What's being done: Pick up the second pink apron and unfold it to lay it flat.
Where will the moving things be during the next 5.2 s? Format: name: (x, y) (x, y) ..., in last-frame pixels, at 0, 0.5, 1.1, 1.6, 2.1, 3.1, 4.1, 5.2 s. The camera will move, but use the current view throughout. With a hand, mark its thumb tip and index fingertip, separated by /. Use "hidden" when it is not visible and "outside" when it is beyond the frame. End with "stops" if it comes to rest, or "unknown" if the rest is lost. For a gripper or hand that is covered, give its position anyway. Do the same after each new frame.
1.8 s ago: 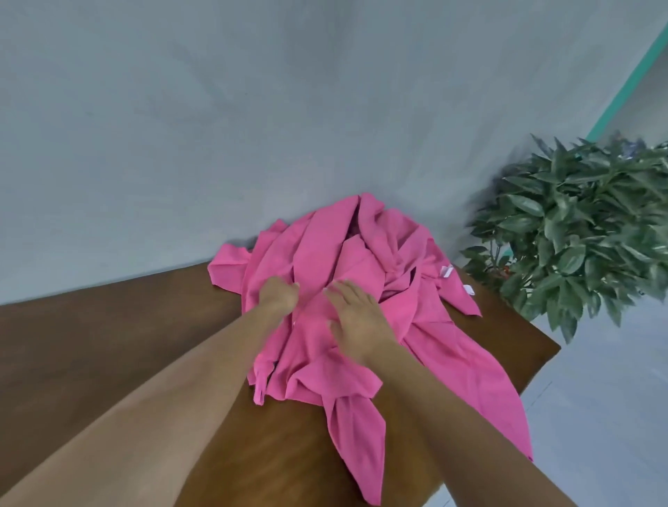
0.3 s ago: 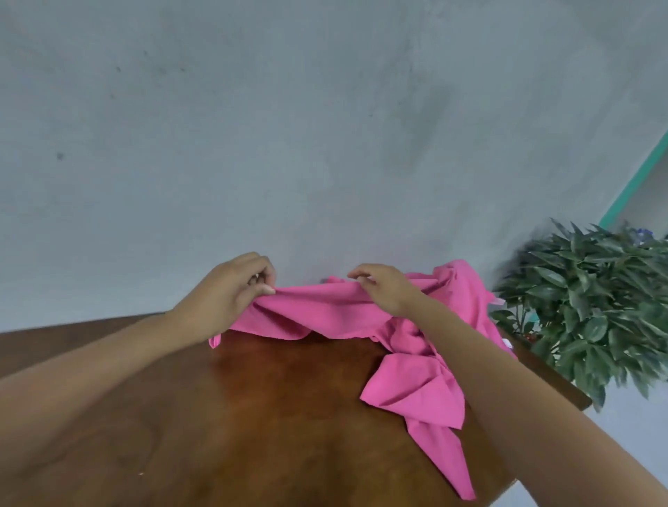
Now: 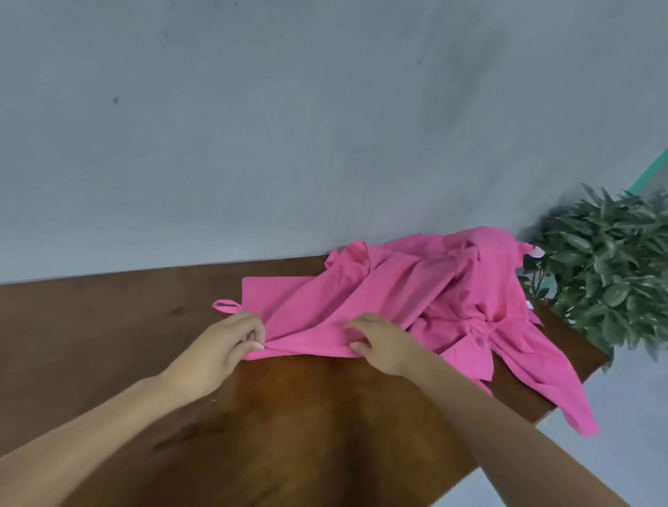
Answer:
large pink apron: (376, 298) (339, 326) (335, 344) (363, 415) (365, 500) outside hidden outside
small pink cloth with straps: (459, 350) (459, 350) (459, 350) (459, 350) (459, 350) (459, 350) (459, 350) (415, 468)
left hand: (258, 346)/(255, 352) (207, 419)/(196, 429) (193, 429)/(182, 428) outside outside outside unknown
right hand: (356, 343)/(346, 325) (334, 367)/(301, 340) (387, 339)/(378, 327) outside outside (503, 375)/(444, 302) outside outside

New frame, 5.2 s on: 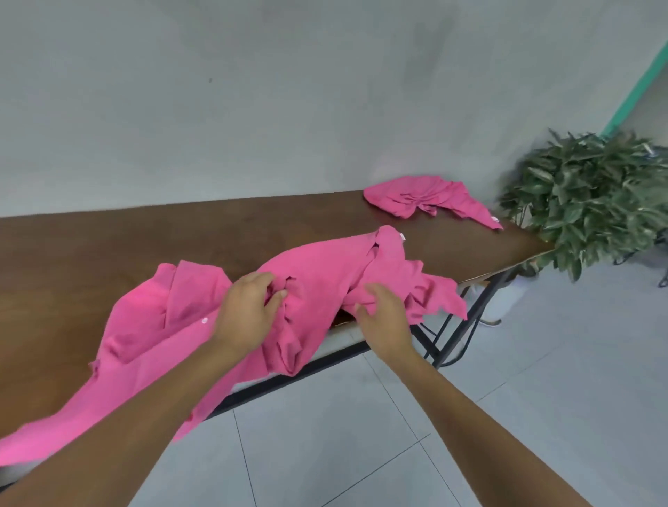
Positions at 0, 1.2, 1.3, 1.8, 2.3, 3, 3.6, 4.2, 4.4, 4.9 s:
large pink apron: (204, 329) (237, 300) (245, 298) (263, 276) (251, 282) (254, 293) (229, 303) (170, 347) (163, 376) (71, 477)
small pink cloth with straps: (407, 287) (429, 249) (422, 236) (412, 187) stops
left hand: (276, 295)/(270, 301) (296, 265)/(291, 270) (304, 266)/(301, 274) (303, 262)/(300, 263) (305, 263)/(300, 259) (235, 289)/(246, 269) (104, 325)/(113, 328) outside outside outside
right hand: (356, 307)/(361, 290) (465, 189)/(467, 188) (457, 178)/(460, 178) (421, 146)/(434, 145) (375, 183)/(381, 175) (295, 286)/(280, 268) (303, 292)/(303, 292) (325, 386)/(301, 377) (334, 450)/(307, 435) outside

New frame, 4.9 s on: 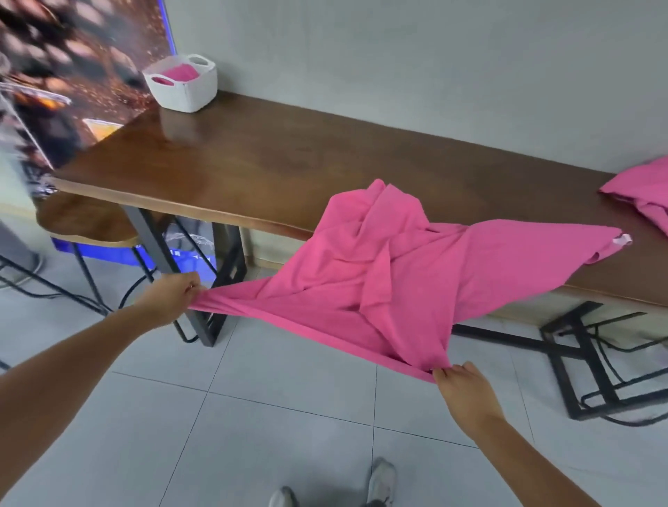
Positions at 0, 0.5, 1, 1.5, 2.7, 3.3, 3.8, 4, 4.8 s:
large pink apron: (386, 277) (284, 341) (298, 355) (338, 324) (378, 248) (398, 231) (393, 211) (393, 202) (394, 185)
left hand: (196, 287)/(191, 299) (95, 251)/(94, 262) (157, 236)/(135, 262) (214, 219)/(184, 235) (289, 194)/(269, 195) (321, 157)/(297, 162) (328, 134)/(308, 140) (328, 131)/(311, 133) (337, 112)/(314, 113)
right hand: (476, 414)/(454, 397) (412, 380)/(399, 351) (445, 294)/(462, 316) (520, 277)/(525, 297) (515, 246)/(519, 252) (507, 204)/(510, 207) (495, 173)/(498, 181) (491, 164)/(494, 170) (487, 144)/(494, 149)

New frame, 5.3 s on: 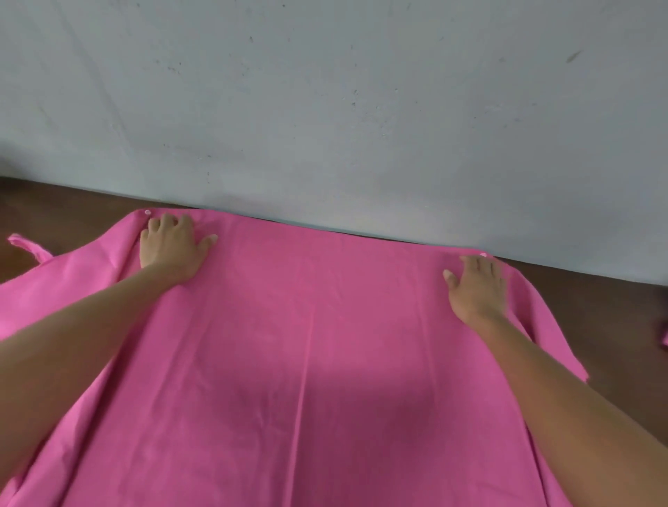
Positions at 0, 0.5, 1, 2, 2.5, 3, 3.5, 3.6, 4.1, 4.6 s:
large pink apron: (308, 376) (297, 450) (279, 479) outside outside outside outside outside outside outside
left hand: (213, 237)/(185, 231) (147, 370)/(122, 343) outside outside outside outside outside outside outside outside
right hand: (450, 272)/(467, 261) (380, 365)/(391, 345) outside/(201, 486) outside/(161, 491) outside/(167, 493) outside/(51, 488) outside/(88, 488) outside/(99, 486) outside/(135, 482) outside/(125, 436)

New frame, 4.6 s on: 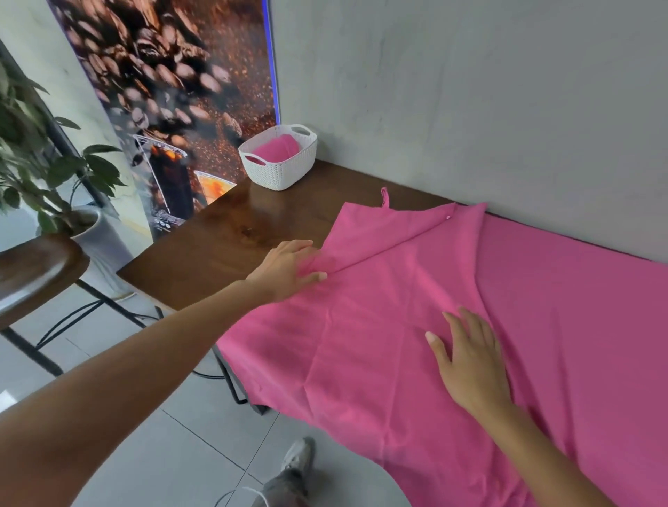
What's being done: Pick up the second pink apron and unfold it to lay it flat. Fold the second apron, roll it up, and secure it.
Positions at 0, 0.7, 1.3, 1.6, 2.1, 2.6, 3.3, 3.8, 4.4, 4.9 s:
large pink apron: (480, 350) (455, 310) (446, 301) (442, 300) (438, 299) (433, 295) (436, 308) (440, 316) (475, 327) (501, 339)
left hand: (326, 273)/(322, 250) (378, 221)/(382, 217) (362, 195)/(359, 180) (361, 190)/(359, 177) (373, 177)/(370, 175) (370, 189)/(367, 177) (425, 227)/(432, 210) (466, 238)/(466, 222) (586, 287)/(583, 268) (625, 295)/(611, 269)
right hand: (434, 332)/(450, 316) (449, 275)/(470, 269) (444, 274)/(487, 269) (441, 270)/(487, 268) (440, 269)/(487, 267) (438, 263)/(477, 265) (512, 292)/(545, 300) (591, 360)/(634, 372) outside outside

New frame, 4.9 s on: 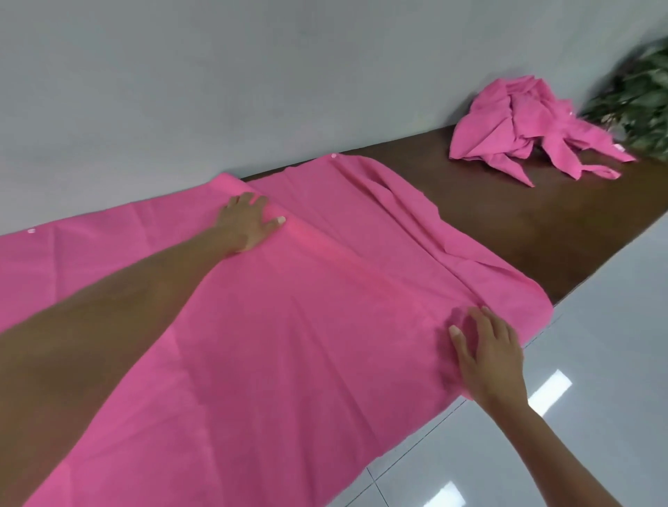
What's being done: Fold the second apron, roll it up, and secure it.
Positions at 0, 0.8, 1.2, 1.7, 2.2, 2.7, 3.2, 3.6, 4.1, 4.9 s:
large pink apron: (230, 340) (309, 305) (328, 280) (346, 275) (410, 271) (421, 272) (408, 266) (398, 241) (401, 221) (396, 228)
small pink cloth with straps: (538, 117) (538, 117) (538, 117) (538, 117) (538, 117) (538, 117) (538, 117) (538, 117) (532, 112) (553, 112)
small tapered pink cloth: (483, 136) (483, 136) (483, 136) (483, 136) (483, 136) (483, 136) (483, 136) (483, 136) (489, 136) (511, 135)
left hand: (282, 217)/(263, 198) (423, 239)/(417, 221) (439, 230)/(453, 225) (427, 207)/(430, 210) (469, 141)/(468, 140) (492, 181)/(489, 150) (456, 194)/(434, 177) (450, 185)/(426, 170) (468, 154)/(448, 149) (448, 145)/(431, 135)
right hand: (453, 325)/(468, 315) (533, 324)/(544, 307) (544, 308)/(543, 298) (546, 299)/(548, 305) (612, 234)/(613, 241) (601, 246)/(601, 239) (557, 223)/(552, 212) (470, 157)/(465, 146) (475, 151)/(470, 142) (492, 150)/(491, 140)

